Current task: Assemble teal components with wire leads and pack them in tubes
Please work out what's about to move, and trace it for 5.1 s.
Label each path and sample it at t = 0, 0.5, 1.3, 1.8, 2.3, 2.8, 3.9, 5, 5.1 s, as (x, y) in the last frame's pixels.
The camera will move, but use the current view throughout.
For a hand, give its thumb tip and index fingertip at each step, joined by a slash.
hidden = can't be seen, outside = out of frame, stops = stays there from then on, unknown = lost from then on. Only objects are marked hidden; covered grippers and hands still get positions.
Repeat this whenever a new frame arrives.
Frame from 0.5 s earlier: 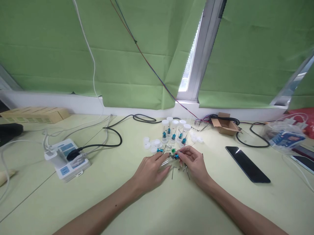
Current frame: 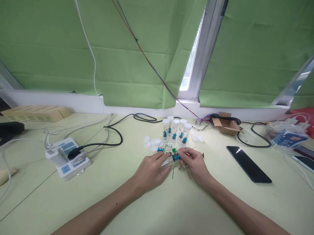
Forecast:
teal component with wire leads: (176, 157) (176, 157) (175, 159) (175, 158) (171, 159) (172, 159) (168, 161) (167, 163) (167, 163)
right hand: (179, 152)/(179, 156) (179, 153)/(179, 154) (180, 153)/(177, 153) (180, 152)/(181, 149) (182, 153)/(181, 148) (184, 149)/(182, 150) (180, 152)/(180, 155) (178, 154)/(179, 158) (178, 154)/(179, 158)

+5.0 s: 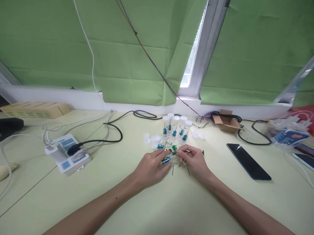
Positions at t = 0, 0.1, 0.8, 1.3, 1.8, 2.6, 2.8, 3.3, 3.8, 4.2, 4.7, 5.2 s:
clear plastic tube: (167, 159) (167, 159) (166, 158) (167, 159) (167, 159) (166, 160) (166, 160) (167, 162) (167, 163) (168, 166) (169, 167) (170, 169)
teal component with wire leads: (166, 160) (166, 160) (165, 159) (164, 162) (164, 162) (162, 163) (162, 163) (162, 164) (161, 166) (161, 169) hidden hidden
left hand: (170, 163)/(173, 153) (170, 163)/(172, 153) (170, 162)/(171, 151) (170, 162)/(172, 152) (170, 163)/(172, 154) (169, 163)/(173, 154) (169, 163)/(173, 154) (169, 164)/(173, 157) (168, 165)/(172, 158) (169, 168)/(173, 160) (168, 170)/(174, 162) (168, 172)/(175, 165)
right hand: (178, 151)/(179, 155) (178, 151)/(179, 155) (181, 146)/(183, 155) (179, 148)/(183, 156) (178, 149)/(182, 157) (177, 151)/(182, 159) (178, 152)/(183, 160) (177, 154)/(182, 162) (176, 157)/(181, 165) (177, 162)/(181, 167) (177, 165)/(183, 169) (177, 169)/(184, 170)

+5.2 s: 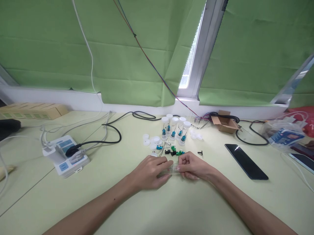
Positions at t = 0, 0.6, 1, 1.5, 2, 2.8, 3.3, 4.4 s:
clear plastic tube: (169, 170) (169, 171) (169, 172) (169, 171) (164, 159) (161, 155) (163, 158) (163, 159)
left hand: (167, 172)/(174, 166) (168, 174)/(174, 168) (168, 174)/(174, 168) (169, 174)/(175, 166) (169, 161)/(169, 152) (166, 155)/(164, 146) (167, 160)/(169, 152) (167, 161)/(169, 153)
right hand: (176, 169)/(183, 171) (176, 171)/(184, 172) (176, 173)/(184, 173) (176, 170)/(185, 171) (179, 153)/(184, 158) (175, 163)/(172, 164) (174, 164)/(173, 165) (173, 167)/(175, 167)

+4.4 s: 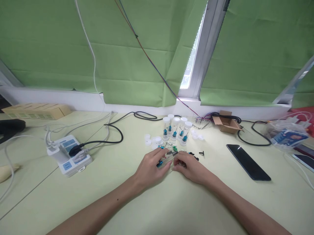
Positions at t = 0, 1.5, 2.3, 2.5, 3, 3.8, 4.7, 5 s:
L-shaped metal hex key: (172, 169) (169, 154) (171, 154) (171, 154) (171, 155) (170, 158) (170, 158) (168, 156)
right hand: (174, 167)/(176, 167) (178, 155)/(177, 160) (181, 150)/(176, 153) (181, 151)/(175, 153) (179, 152)/(177, 151) (180, 152)/(177, 150) (180, 152)/(179, 148) (182, 149)/(180, 148)

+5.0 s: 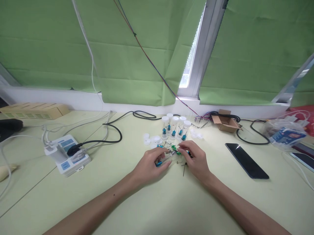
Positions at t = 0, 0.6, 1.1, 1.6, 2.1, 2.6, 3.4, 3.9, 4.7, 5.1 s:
clear plastic tube: (164, 158) (161, 156) (165, 155) (167, 154) (168, 154) (167, 153) (167, 153) (167, 152) (171, 155) (171, 155)
teal component with wire leads: (159, 163) (163, 159) (166, 156) (168, 155) (169, 156) (167, 154) (167, 154) (167, 154) (171, 157) (171, 156)
left hand: (169, 161)/(170, 152) (165, 150)/(160, 144) (170, 158)/(170, 148) (171, 159)/(168, 149) (172, 160)/(169, 151) (162, 148)/(163, 145) (159, 153)/(156, 159) (158, 153)/(156, 159) (156, 148)/(155, 155) (157, 150)/(155, 156)
right hand: (181, 148)/(179, 147) (183, 147)/(180, 148) (181, 149)/(179, 148) (180, 150)/(177, 147) (181, 148)/(178, 147) (181, 148)/(178, 147) (173, 158)/(172, 145) (169, 159)/(167, 142) (169, 159)/(168, 148) (169, 160)/(168, 147)

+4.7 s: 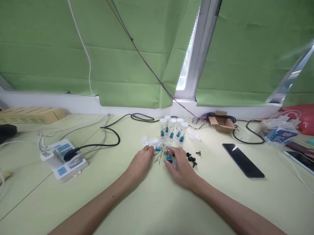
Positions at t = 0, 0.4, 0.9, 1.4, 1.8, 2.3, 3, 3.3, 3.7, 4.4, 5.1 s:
clear plastic tube: (169, 157) (169, 157) (169, 160) (168, 162) (167, 162) stops
teal component with wire leads: (169, 159) (169, 159) (169, 161) (169, 163) stops
white tube cap: hidden hidden hidden (145, 146) (148, 150) (150, 152) (149, 152) (150, 153) (150, 154) stops
left hand: (154, 151)/(154, 157) (156, 153)/(153, 159) (153, 148)/(152, 155) (155, 143)/(150, 146) (154, 144)/(154, 144) (154, 145)/(159, 147) (160, 146)/(161, 150) (163, 150)/(161, 150) (162, 150)/(161, 153) (161, 151)/(160, 155) (161, 152)/(162, 157)
right hand: (168, 161)/(166, 150) (168, 162)/(166, 150) (167, 163)/(165, 152) (166, 165)/(164, 153) (166, 166)/(162, 152) (165, 167)/(161, 153) (165, 168)/(161, 154) stops

